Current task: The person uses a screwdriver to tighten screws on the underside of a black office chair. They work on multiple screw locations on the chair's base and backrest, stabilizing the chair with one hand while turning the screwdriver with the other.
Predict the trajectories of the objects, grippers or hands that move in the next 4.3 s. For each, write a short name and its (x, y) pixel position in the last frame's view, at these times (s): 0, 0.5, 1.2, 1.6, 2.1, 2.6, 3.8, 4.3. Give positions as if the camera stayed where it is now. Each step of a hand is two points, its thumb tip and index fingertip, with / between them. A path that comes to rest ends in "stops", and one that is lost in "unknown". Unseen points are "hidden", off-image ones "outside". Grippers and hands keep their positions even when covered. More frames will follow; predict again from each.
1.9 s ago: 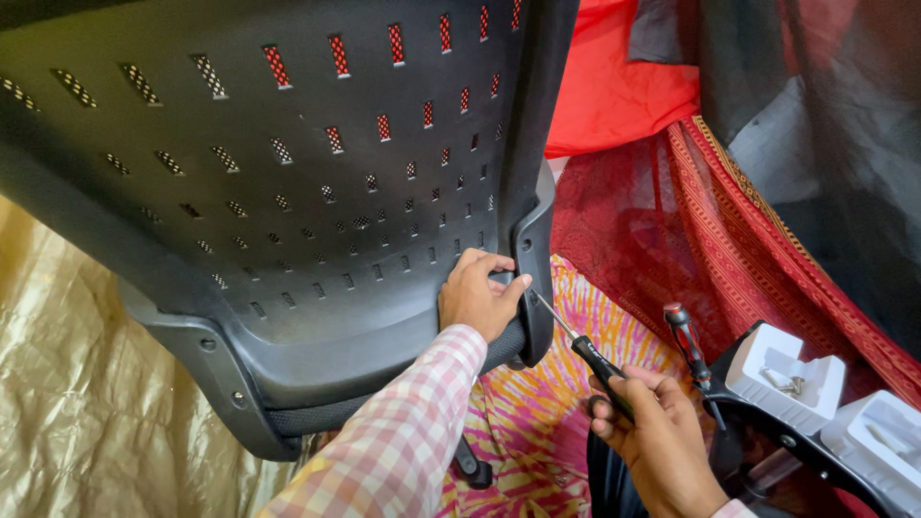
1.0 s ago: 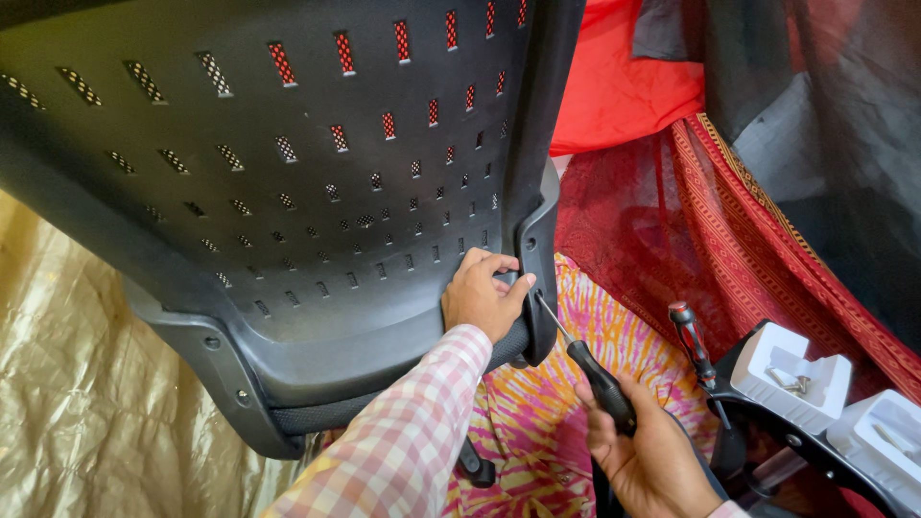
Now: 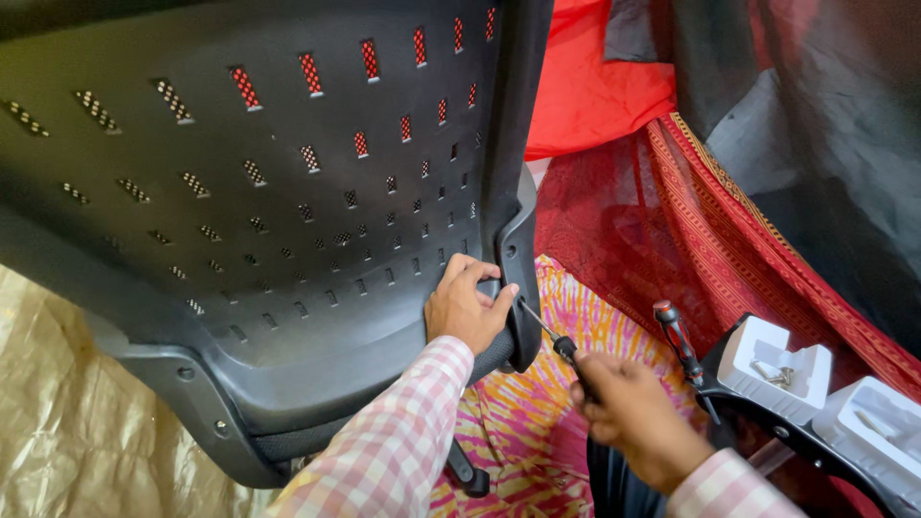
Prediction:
black office chair: (334, 240) (291, 252) (334, 234) (374, 213) (410, 206) stops
black-handled screwdriver: (567, 350) (560, 346) (554, 363) (444, 452) (483, 434) (490, 429) (492, 423) (493, 419)
left hand: (513, 290)/(497, 279) (498, 295)/(486, 273) (233, 413)/(187, 419) (293, 402)/(284, 395) (354, 368)/(346, 359) (361, 364)/(348, 357) stops
right hand: (586, 361)/(567, 373) (579, 345)/(568, 353) (562, 375)/(554, 364) (461, 472)/(445, 441) (506, 445)/(490, 426) (511, 435)/(495, 424) (524, 419)/(504, 426) (523, 404)/(523, 438)

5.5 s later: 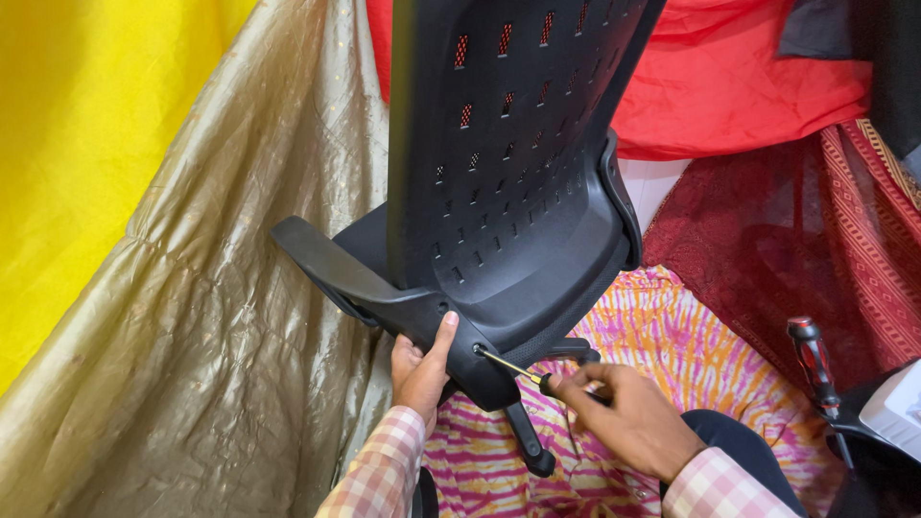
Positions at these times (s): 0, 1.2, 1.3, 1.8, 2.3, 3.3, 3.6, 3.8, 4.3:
right hand: (559, 386)/(569, 406) (567, 398)/(576, 398) (566, 398)/(572, 387) (557, 394)/(564, 390) (557, 392)/(561, 398) (563, 393)/(566, 395) (568, 402)/(571, 394) (568, 395)/(568, 389) (568, 394)/(576, 383)

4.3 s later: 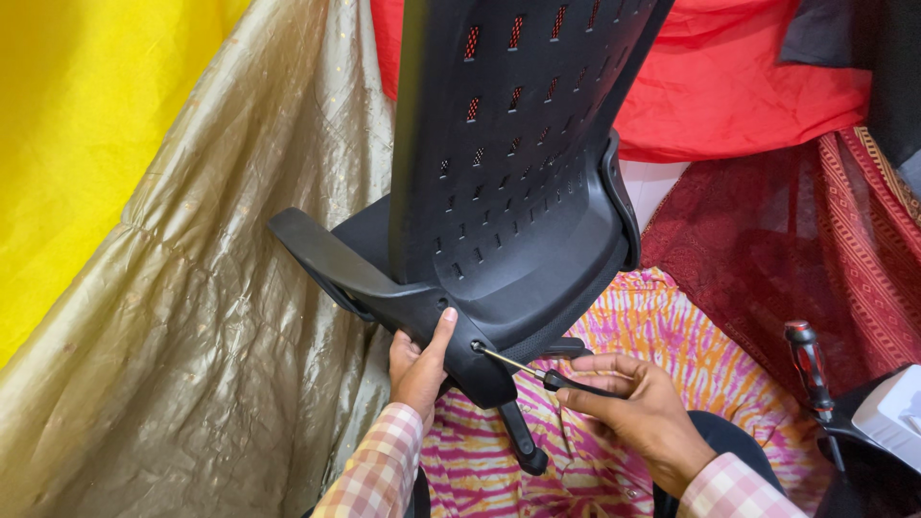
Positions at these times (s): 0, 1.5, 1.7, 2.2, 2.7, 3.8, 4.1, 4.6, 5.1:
black office chair: (518, 190) (521, 192) (522, 192) (518, 191) (514, 186) (515, 189) (512, 188) (516, 182) (520, 156)
black-handled screwdriver: (554, 380) (550, 395) (550, 396) (556, 391) (547, 390) (551, 391) (550, 389) (552, 389) (550, 362)
left hand: (448, 314)/(441, 308) (453, 321)/(444, 312) (452, 321)/(444, 312) (452, 322)/(443, 312) (459, 346)/(453, 367) (469, 353)/(463, 368) (463, 362)/(470, 347) (462, 349)/(469, 341) (471, 337)/(472, 322)
right hand: (567, 394)/(575, 383) (556, 402)/(560, 411) (560, 402)/(559, 418) (559, 408)/(560, 397) (564, 395)/(562, 407) (564, 394)/(564, 411) (561, 412)/(562, 398) (575, 393)/(565, 399) (568, 359)/(569, 390)

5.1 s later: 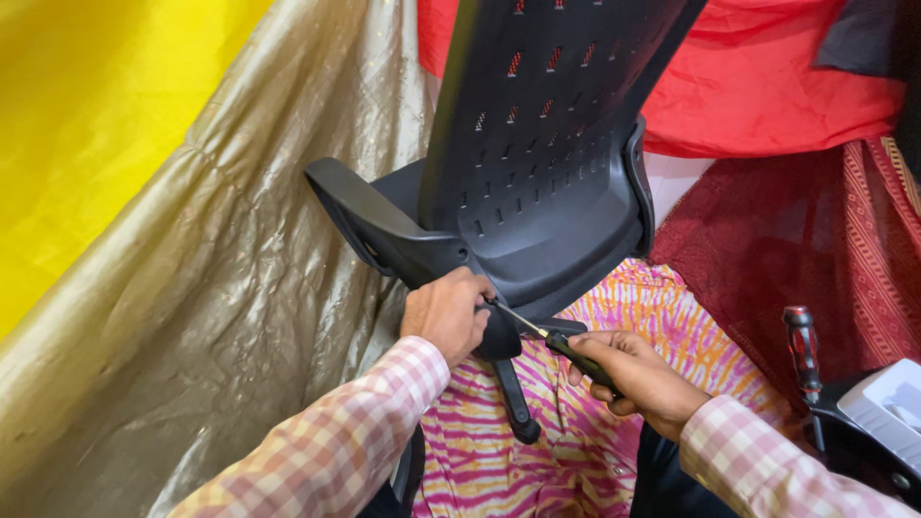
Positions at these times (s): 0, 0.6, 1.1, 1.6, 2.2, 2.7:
black office chair: (544, 150) (540, 161) (528, 158) (525, 153) (520, 151) (517, 154)
black-handled screwdriver: (558, 342) (559, 354) (555, 345) (553, 340) (554, 346) (554, 360)
left hand: (487, 314)/(488, 300) (491, 319)/(490, 308) (485, 314)/(481, 307) (486, 305)/(480, 305) (484, 306)/(480, 311) (488, 293)/(483, 326)
right hand: (576, 341)/(575, 370) (574, 355)/(567, 364) (577, 349)/(564, 352) (575, 342)/(565, 349) (566, 354)/(561, 355) (560, 377)/(558, 356)

